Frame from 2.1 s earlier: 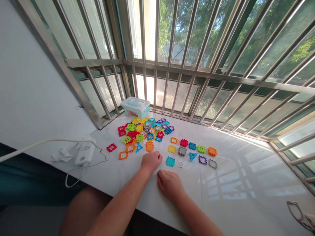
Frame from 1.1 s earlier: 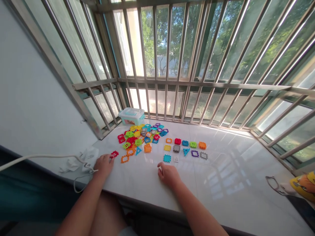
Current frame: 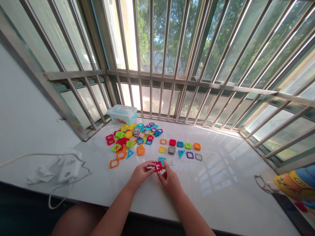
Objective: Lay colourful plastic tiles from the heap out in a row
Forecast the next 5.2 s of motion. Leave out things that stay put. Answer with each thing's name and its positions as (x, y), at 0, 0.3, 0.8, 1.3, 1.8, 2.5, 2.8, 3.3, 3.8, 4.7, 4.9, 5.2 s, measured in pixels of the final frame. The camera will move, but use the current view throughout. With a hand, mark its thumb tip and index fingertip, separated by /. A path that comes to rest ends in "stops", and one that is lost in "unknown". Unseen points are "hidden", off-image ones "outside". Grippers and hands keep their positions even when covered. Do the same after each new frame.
red square tile with white centre: (158, 167) (158, 170) (157, 174) (176, 145) (174, 141) stops
orange square tile with white centre: (121, 155) (121, 155) (121, 155) (121, 155) (121, 155) (121, 155) (121, 155) (121, 155) (121, 156) (122, 160) (122, 155) (147, 141)
left hand: (155, 170)/(156, 167) (154, 170)/(155, 168) (156, 170)/(154, 169) (156, 169)/(153, 174) (159, 171)/(153, 178) (159, 171)/(154, 178) stops
right hand: (160, 174)/(163, 160) (157, 175)/(160, 165) (156, 178)/(156, 167) (175, 148)/(174, 142) (172, 144)/(172, 138) (171, 145)/(171, 140) (171, 145)/(171, 140) (144, 148)/(143, 144) (119, 161)/(117, 161) (121, 164)/(122, 160) (122, 159)/(123, 150) (146, 145)/(147, 138)

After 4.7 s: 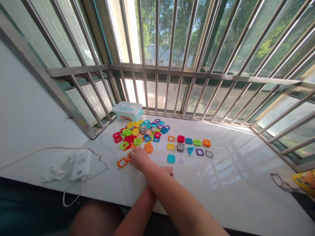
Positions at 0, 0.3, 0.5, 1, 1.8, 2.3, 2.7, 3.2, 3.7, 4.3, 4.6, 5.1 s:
orange square tile with white centre: (131, 157) (131, 153) (156, 138) (171, 137) (169, 138) (171, 138) (171, 138) hidden hidden hidden hidden hidden
orange square frame tile: (123, 163) (123, 163) (123, 163) (123, 163) (123, 163) (120, 163) (127, 159) (170, 136) stops
right hand: (130, 161)/(130, 157) (131, 157)/(132, 148) (155, 142)/(154, 135) (170, 141)/(170, 137) (168, 141)/(166, 134) (125, 167)/(123, 163) (129, 165)/(125, 155) (170, 141)/(167, 135) (170, 141)/(170, 136) stops

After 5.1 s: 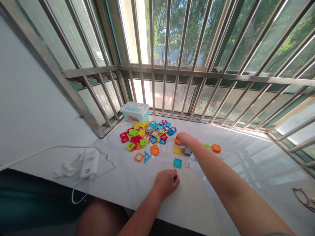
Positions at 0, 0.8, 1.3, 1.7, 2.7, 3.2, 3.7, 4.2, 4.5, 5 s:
blue triangular tile: (147, 157) (147, 157) (147, 157) (147, 157) (173, 170) (189, 177) (206, 181) (205, 176) (202, 153) (201, 153)

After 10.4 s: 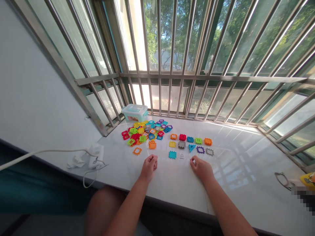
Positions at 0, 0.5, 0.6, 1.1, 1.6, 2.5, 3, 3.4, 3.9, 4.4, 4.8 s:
lime green square tile: (131, 142) (131, 142) (131, 142) (131, 142) (131, 142) (134, 142) (179, 159) (181, 161) (201, 145) (199, 139) (199, 139)
left hand: (158, 157)/(154, 163) (153, 164)/(151, 169) (148, 162)/(148, 165) (123, 152)/(125, 151) (123, 145)/(127, 141) (125, 145)/(129, 142) (168, 154)/(175, 155) (173, 158)/(178, 158) (174, 157)/(177, 158) stops
right hand: (192, 161)/(193, 162) (193, 161)/(194, 163) (193, 161)/(194, 164) (193, 161)/(194, 163) (193, 161)/(194, 163) (193, 160)/(194, 163) (181, 165)/(183, 153) (182, 166)/(180, 156) (201, 150)/(200, 142) (201, 142)/(199, 137) (200, 142)/(199, 138)

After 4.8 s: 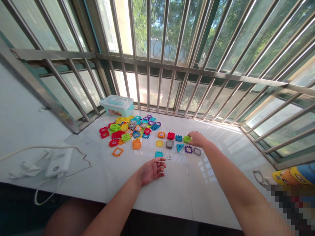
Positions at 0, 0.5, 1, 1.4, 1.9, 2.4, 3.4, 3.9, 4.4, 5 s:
left hand: (160, 158)/(164, 160) (160, 158)/(164, 160) (160, 159)/(164, 160) (160, 159)/(164, 160) (160, 159)/(164, 160) (160, 159)/(164, 160) (160, 167)/(162, 166) (159, 164)/(161, 164) (159, 165)/(161, 165) (138, 155)/(140, 153)
right hand: (189, 142)/(188, 137) (187, 141)/(187, 137) (186, 142)/(186, 134) (186, 142)/(183, 134) (187, 142)/(183, 135) (186, 138)/(187, 135) (173, 167)/(170, 167) stops

